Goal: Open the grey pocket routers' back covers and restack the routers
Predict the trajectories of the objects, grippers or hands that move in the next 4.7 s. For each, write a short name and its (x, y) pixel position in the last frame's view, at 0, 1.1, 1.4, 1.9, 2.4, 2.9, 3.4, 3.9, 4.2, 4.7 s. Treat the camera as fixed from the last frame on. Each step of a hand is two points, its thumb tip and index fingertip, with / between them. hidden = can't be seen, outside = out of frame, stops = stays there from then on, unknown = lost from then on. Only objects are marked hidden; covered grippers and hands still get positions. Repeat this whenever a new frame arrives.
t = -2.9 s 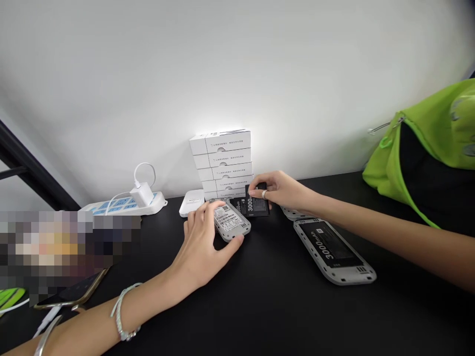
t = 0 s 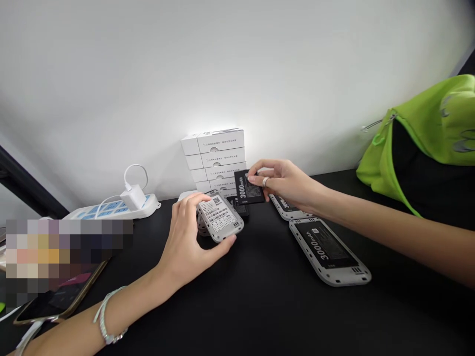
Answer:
grey pocket router: (219, 217) (213, 209) (212, 209) (209, 219) stops
grey pocket router: (288, 207) (288, 207) (288, 207) (281, 198) (264, 270) (249, 257) (215, 210) (210, 204) (209, 203) (208, 213)
grey pocket router: (329, 251) (329, 251) (329, 251) (329, 251) (329, 251) (329, 251) (329, 251) (329, 251) (329, 251) (255, 262)
black 3000mAh battery: (249, 186) (238, 206) (236, 205) (236, 205) (236, 205) (236, 205) hidden hidden hidden hidden
black 3000mAh battery: (286, 204) (286, 204) (283, 200) (280, 194) (258, 263) (250, 251) (242, 198) (235, 203) stops
black 3000mAh battery: (327, 245) (327, 245) (327, 245) (327, 245) (327, 245) (327, 245) (327, 245) (327, 245) (327, 245) (254, 256)
left hand: (228, 234)/(211, 201) (217, 218)/(212, 199) (218, 219)/(212, 197) (226, 235)/(229, 206) (276, 332)/(242, 235) (258, 297)/(228, 221) (220, 220)/(211, 196) (209, 214)/(211, 194) (213, 215)/(207, 192) (269, 319)/(244, 219)
right hand: (246, 181)/(249, 180) (240, 220)/(236, 213) (248, 221)/(242, 193) (272, 218)/(264, 187) (252, 292)/(257, 263) (268, 255)/(252, 231) (244, 190)/(241, 193) (244, 214)/(237, 197) (353, 287)/(280, 211) (258, 299)/(259, 252)

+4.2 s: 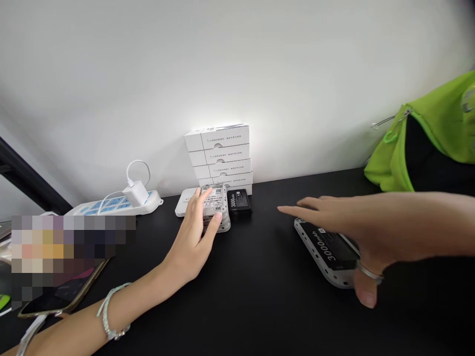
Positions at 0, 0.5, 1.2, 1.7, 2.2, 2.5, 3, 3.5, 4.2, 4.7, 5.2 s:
grey pocket router: (330, 253) (261, 263) (227, 214) (212, 194) (211, 194) (211, 194) (211, 194) (210, 194) (261, 240) (260, 253) (260, 252)
black 3000mAh battery: (330, 248) (261, 257) (254, 173) (240, 195) stops
left hand: (217, 213)/(211, 189) (275, 321)/(249, 218) (238, 235)/(211, 188) (213, 207)/(209, 189) (217, 218)/(206, 185) (241, 259)/(219, 276) (240, 257)/(218, 275) (238, 258)/(217, 274) (258, 284)/(217, 279) (260, 291)/(220, 279) (260, 294)/(221, 279)
right hand: (363, 290)/(285, 210) (264, 301)/(264, 251) (257, 179)/(270, 155) (238, 200)/(247, 183) (247, 208)/(261, 202) (255, 241)/(279, 245) (254, 240)/(278, 245) (217, 188)/(228, 177) (269, 231)/(273, 217) (258, 235)/(270, 229) (240, 198)/(252, 189)

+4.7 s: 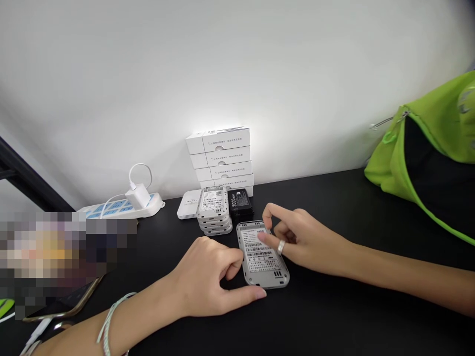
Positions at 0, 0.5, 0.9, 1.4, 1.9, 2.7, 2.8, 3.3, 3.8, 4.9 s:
grey pocket router: (213, 202) (213, 202) (213, 202) (213, 202) (213, 202) (213, 202) (213, 202) (213, 202) (217, 208) (264, 265)
grey pocket router: (262, 254) (262, 254) (262, 255) (262, 254) (264, 255) (282, 220) (274, 210) stops
black 3000mAh battery: (239, 199) (240, 199) (261, 218) (260, 243) (263, 249) (280, 215) (272, 206) stops
left hand: (263, 292)/(223, 280) (262, 295)/(223, 281) (261, 295)/(223, 280) (262, 293)/(223, 280) (263, 292)/(223, 280) (263, 289)/(223, 280) (261, 285)/(224, 279) (260, 282)/(223, 278) (259, 282)/(224, 280) (268, 317)/(224, 284)
right hand: (260, 236)/(272, 230) (241, 199)/(253, 191) (259, 220)/(255, 204) (260, 248)/(254, 222) (280, 318)/(249, 226) (294, 249)/(280, 208) (283, 235)/(276, 202) (253, 212)/(249, 188) (217, 230)/(210, 188) (258, 250)/(255, 213)

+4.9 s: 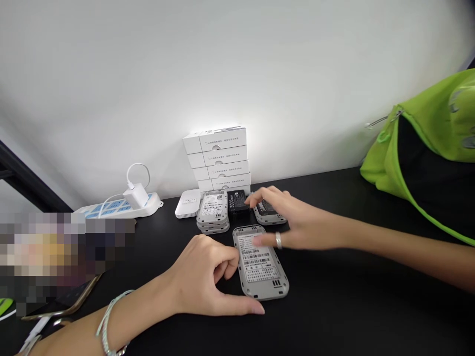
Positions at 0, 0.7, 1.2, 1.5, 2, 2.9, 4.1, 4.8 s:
grey pocket router: (212, 207) (212, 207) (212, 207) (212, 207) (212, 207) (212, 207) (255, 233) (257, 266)
grey pocket router: (260, 262) (259, 263) (260, 264) (260, 264) (260, 264) (295, 203) stops
black 3000mAh battery: (237, 200) (241, 202) (258, 251) (259, 257) (259, 260) (294, 200) hidden hidden
left hand: (263, 313)/(221, 281) (264, 314)/(219, 282) (263, 316)/(218, 281) (264, 309)/(220, 281) (266, 313)/(221, 281) (265, 305)/(223, 281) (259, 294)/(216, 283) (260, 324)/(216, 284)
right hand: (253, 247)/(251, 211) (242, 217)/(240, 188) (263, 283)/(250, 233) (264, 285)/(249, 244) (268, 320)/(239, 238) (303, 220)/(284, 191) (263, 267)/(248, 202) (246, 222)/(241, 200)

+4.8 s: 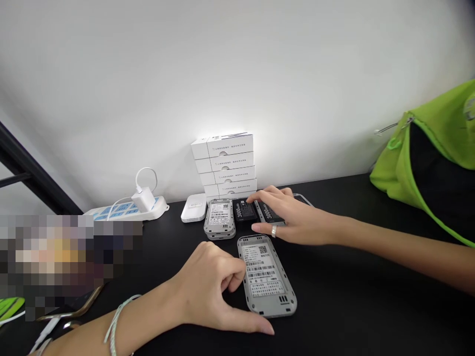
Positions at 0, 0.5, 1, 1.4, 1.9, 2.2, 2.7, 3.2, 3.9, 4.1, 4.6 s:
grey pocket router: (220, 217) (220, 217) (220, 217) (220, 217) (220, 217) (220, 217) (220, 217) (220, 217) (245, 223) (263, 254) (259, 265)
grey pocket router: (266, 275) (265, 274) (267, 276) (266, 271) (270, 277) (321, 278) (348, 265) (350, 274) stops
black 3000mAh battery: (246, 210) (247, 210) (261, 255) (265, 265) (268, 270) (318, 270) (345, 259) stops
left hand: (270, 336)/(224, 291) (270, 330)/(224, 292) (272, 330)/(224, 292) (267, 318)/(224, 293) (268, 300)/(227, 290) (265, 297)/(226, 291) (266, 297)/(227, 291) (250, 267)/(222, 286) (252, 276)/(221, 291) (263, 295)/(223, 288) (263, 307)/(224, 287)
right hand: (253, 229)/(248, 206) (245, 226)/(240, 194) (268, 286)/(257, 229) (268, 316)/(252, 246) (275, 331)/(247, 250) (342, 323)/(287, 237) (372, 311)/(315, 242) (248, 243)/(235, 209) (248, 250)/(239, 198) (277, 296)/(254, 219) (250, 229)/(244, 211)

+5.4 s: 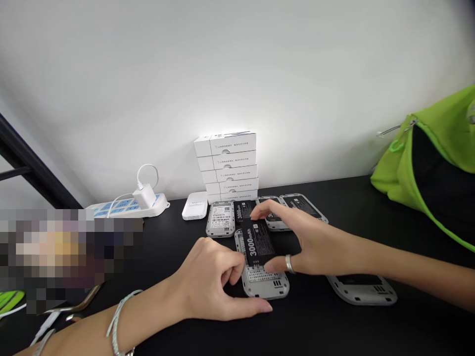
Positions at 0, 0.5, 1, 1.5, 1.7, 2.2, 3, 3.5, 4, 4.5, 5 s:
grey pocket router: (220, 220) (220, 220) (220, 220) (220, 220) (220, 220) (219, 223) (249, 259) (248, 260) (251, 256) stops
grey pocket router: (261, 266) (261, 263) (266, 269) (305, 272) stops
black 3000mAh battery: (243, 210) (243, 210) (243, 210) (243, 210) (243, 210) (243, 210) (243, 210) (247, 211) (252, 234) (249, 249) (250, 251)
black 3000mAh battery: (258, 241) (262, 258) (267, 266) (306, 268) (303, 265) (303, 265) (303, 265) (303, 265) (303, 265) (303, 265) hidden
left hand: (268, 308)/(227, 287) (257, 298)/(227, 286) (251, 273)/(223, 284) (254, 278)/(225, 287) (253, 274)/(225, 288) (248, 265)/(222, 284) (251, 259)/(230, 229) (259, 303)/(237, 228) (265, 301)/(236, 222) (261, 292)/(233, 221) (262, 295)/(232, 226)
right hand: (266, 267)/(255, 220) (277, 324)/(249, 245) (270, 323)/(235, 252) (316, 327)/(273, 259) (317, 324)/(266, 252) (219, 246)/(212, 205) (253, 261)/(240, 215) (248, 226)/(237, 200) (261, 257)/(252, 208) (261, 305)/(241, 238) (268, 312)/(232, 229)

